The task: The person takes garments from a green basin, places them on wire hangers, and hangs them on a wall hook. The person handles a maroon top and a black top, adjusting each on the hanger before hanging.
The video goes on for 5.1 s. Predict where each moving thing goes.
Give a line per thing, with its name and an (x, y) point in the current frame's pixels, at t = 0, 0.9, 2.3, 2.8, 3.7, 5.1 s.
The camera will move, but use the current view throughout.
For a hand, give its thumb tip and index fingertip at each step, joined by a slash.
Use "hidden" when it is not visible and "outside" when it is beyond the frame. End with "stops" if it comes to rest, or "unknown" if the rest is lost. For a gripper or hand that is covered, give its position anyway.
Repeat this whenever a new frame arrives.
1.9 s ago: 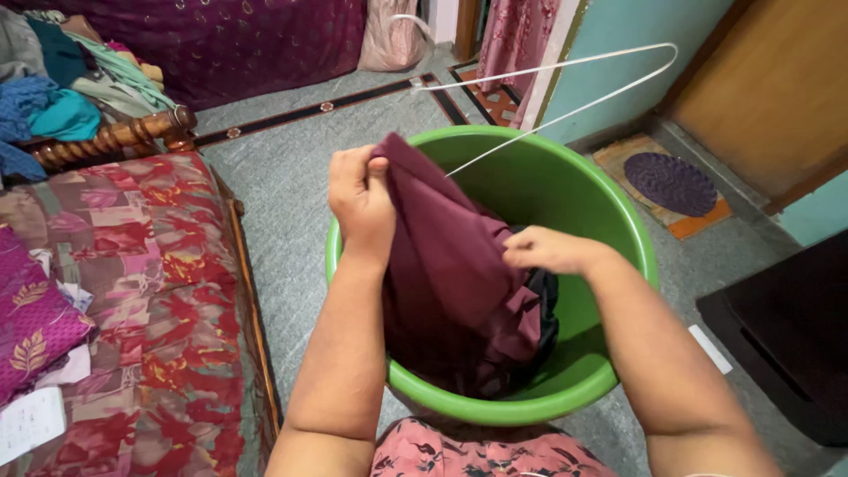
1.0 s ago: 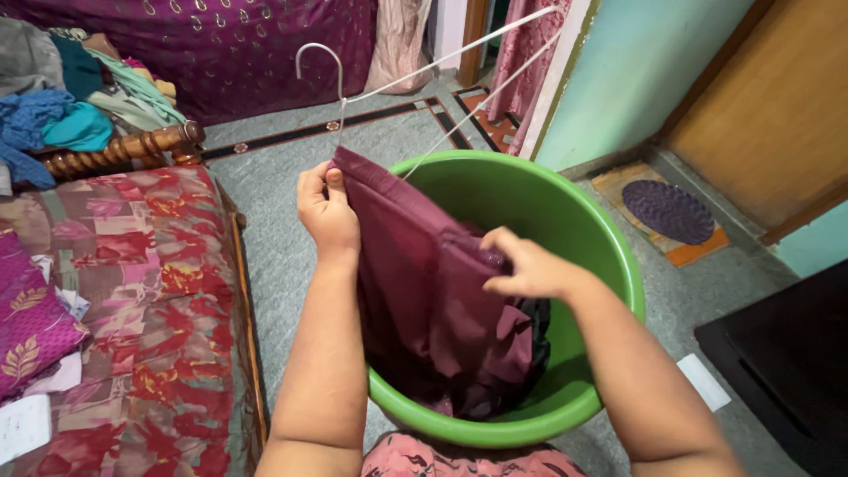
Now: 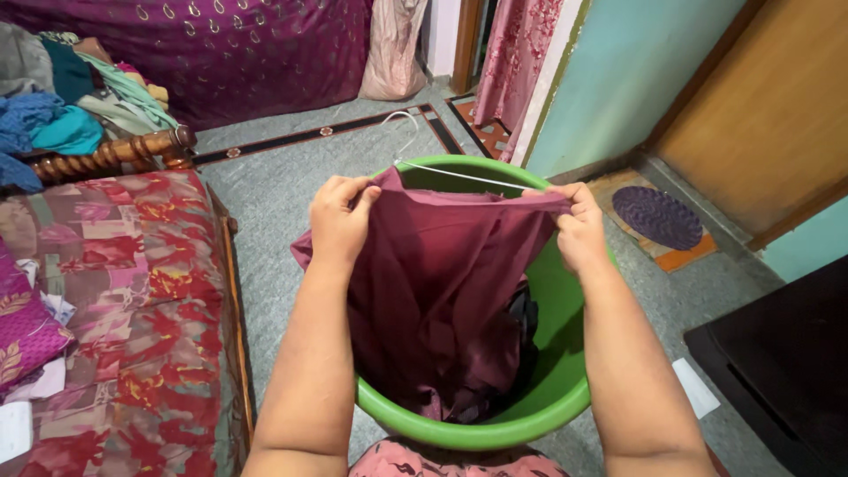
maroon top: (435, 291) (444, 302) (465, 307) (451, 301) (471, 280) (461, 292)
white wire hanger: (437, 183) (448, 223) (512, 230) (487, 239) (521, 189) (517, 190)
left hand: (377, 189)/(370, 183) (406, 204)/(406, 209) (432, 218)/(430, 217) (400, 188)/(396, 188) (423, 227)/(419, 226) (432, 261)/(428, 259)
right hand: (556, 220)/(550, 194) (513, 232)/(512, 217) (527, 224)/(527, 205) (507, 233)/(505, 222) (543, 177)/(543, 171) (528, 178)/(552, 165)

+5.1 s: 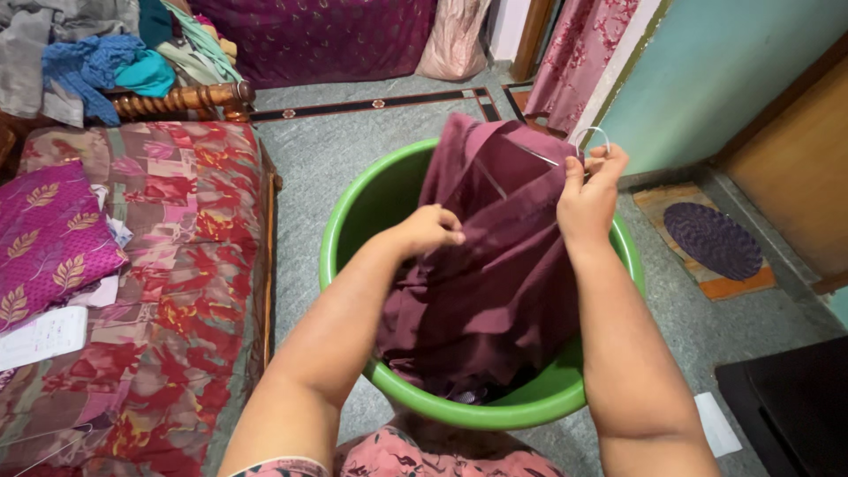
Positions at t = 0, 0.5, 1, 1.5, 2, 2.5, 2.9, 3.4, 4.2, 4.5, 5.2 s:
maroon top: (488, 272) (467, 293) (464, 294) (465, 297) (465, 297) (465, 299) (465, 303) (467, 302) (480, 290) stops
white wire hanger: (556, 172) (484, 197) (475, 204) (481, 206) (488, 206) (493, 206) (493, 207) (497, 206) (518, 198) (501, 215) (528, 205)
left hand: (462, 238)/(458, 236) (460, 219)/(458, 215) (442, 219)/(455, 198) (455, 221)/(452, 207) (455, 212)/(453, 206) (459, 219)/(457, 211) (462, 220)/(457, 211) (465, 229)/(470, 217) (439, 226)/(456, 205) (440, 203)/(437, 181) (448, 210)/(452, 196)
right hand: (570, 160)/(597, 149) (474, 212)/(483, 184) (474, 216)/(484, 212) (474, 209)/(476, 212) (476, 211)/(481, 213) (476, 212)/(478, 212) (475, 214)/(477, 212) (478, 213)/(483, 210) (535, 186)/(530, 192) (525, 202)/(522, 206) (548, 174)/(551, 178)

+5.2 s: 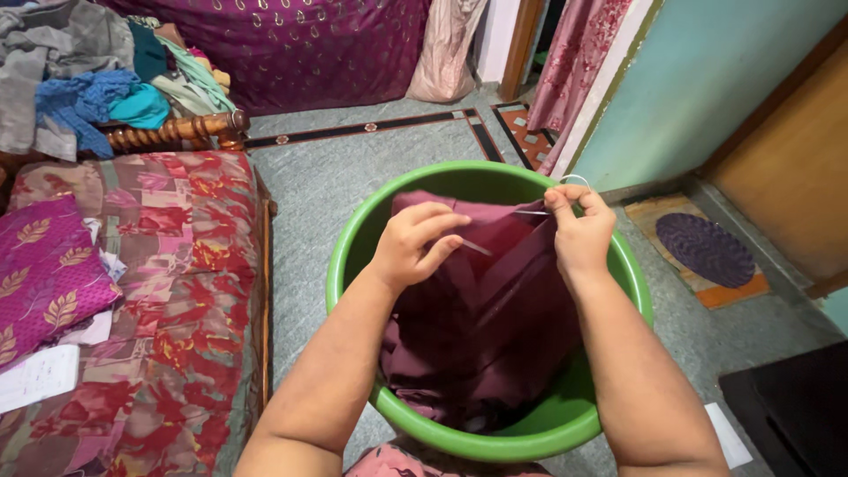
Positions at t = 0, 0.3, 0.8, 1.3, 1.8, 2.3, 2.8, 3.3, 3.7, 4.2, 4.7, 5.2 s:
maroon top: (484, 311) (478, 306) (473, 299) (478, 296) (479, 288) (481, 292) (477, 287) (483, 290) (480, 292) (465, 292) (468, 302) (463, 282)
white wire hanger: (530, 223) (520, 222) (510, 208) (507, 211) (531, 197) (526, 207) (538, 191) (527, 202) (524, 205) (480, 199) (463, 210) (446, 187)
left hand: (453, 231)/(457, 217) (426, 194)/(424, 179) (400, 183)/(404, 181) (406, 177)/(400, 176) (402, 173)/(392, 157) (386, 175)/(390, 179) (414, 192)/(401, 172) (415, 192)/(408, 179) (400, 185)/(398, 175) (394, 193)/(388, 186) (408, 214)/(407, 206) (374, 196)/(381, 176)
right hand: (548, 192)/(552, 196) (542, 200)/(547, 202) (527, 221)/(523, 202) (527, 209)/(526, 197) (554, 192)/(558, 181) (553, 207)/(554, 196) (561, 183)/(564, 175) (552, 191)/(556, 183) (548, 194)/(552, 186) (530, 216)/(527, 197) (532, 216)/(530, 208) (556, 188)/(557, 188)

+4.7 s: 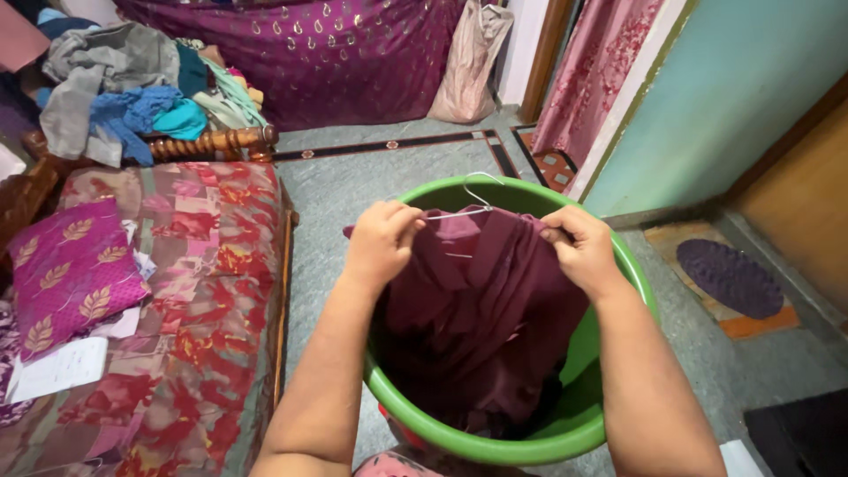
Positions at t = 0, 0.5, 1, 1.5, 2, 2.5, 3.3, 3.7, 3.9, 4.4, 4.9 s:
maroon top: (477, 318) (472, 299) (461, 312) (460, 313) (467, 321) (468, 317) (490, 306) (551, 216) (576, 185) (533, 193) (456, 218)
white wire hanger: (477, 225) (461, 202) (471, 225) (460, 224) (467, 234) (482, 237) (522, 219) (603, 80) (602, 62) (599, 11) (564, 83)
left hand: (421, 227)/(421, 219) (388, 207)/(396, 189) (400, 217)/(411, 211) (389, 218)/(397, 209) (394, 219)/(405, 212) (419, 226)/(419, 206) (432, 221)/(398, 184) (436, 226)/(390, 189) (460, 249)/(401, 201) (431, 302)/(420, 257) (233, 151)/(234, 150)
right hand: (548, 234)/(547, 227) (575, 207)/(575, 208) (511, 229)/(530, 209) (505, 234)/(506, 226) (509, 241)/(504, 229) (517, 249)/(522, 238) (539, 217)/(543, 206) (625, 60)/(638, 58) unknown

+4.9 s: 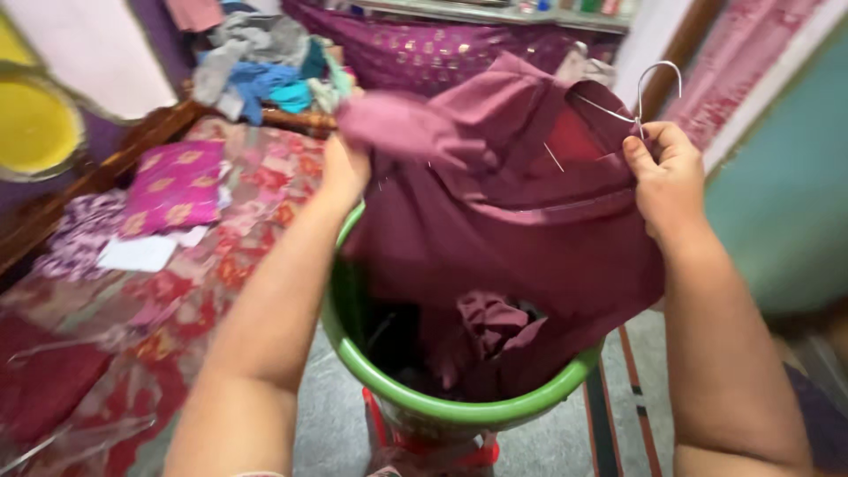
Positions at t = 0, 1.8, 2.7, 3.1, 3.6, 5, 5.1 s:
maroon top: (504, 225) (290, 264) (271, 299) (274, 317) (312, 333) (59, 358) (46, 368)
white wire hanger: (616, 133) hidden (248, 142) (241, 164) (277, 198) outside outside
left hand: (360, 133)/(361, 133) (191, 470)/(171, 416) (54, 235)/(19, 198) (72, 264)/(29, 227) (156, 269)/(139, 240) outside outside

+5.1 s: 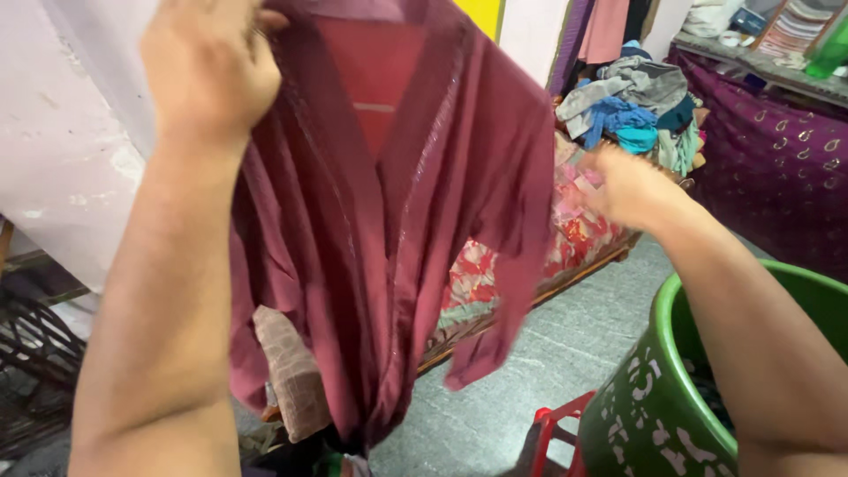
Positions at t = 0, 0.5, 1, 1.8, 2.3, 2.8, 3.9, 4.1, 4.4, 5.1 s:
maroon top: (384, 219) (419, 260) (442, 309) outside outside outside outside hidden outside outside
white wire hanger: (384, 60) (419, 104) (410, 137) (164, 353) outside hidden hidden hidden hidden outside
left hand: (245, 32)/(264, 30) (296, 106)/(291, 105) (280, 197)/(246, 171) outside outside unknown
right hand: (571, 197)/(584, 160) (525, 117)/(534, 108) (544, 118)/(552, 115) (362, 285)/(373, 273) outside outside outside outside outside outside

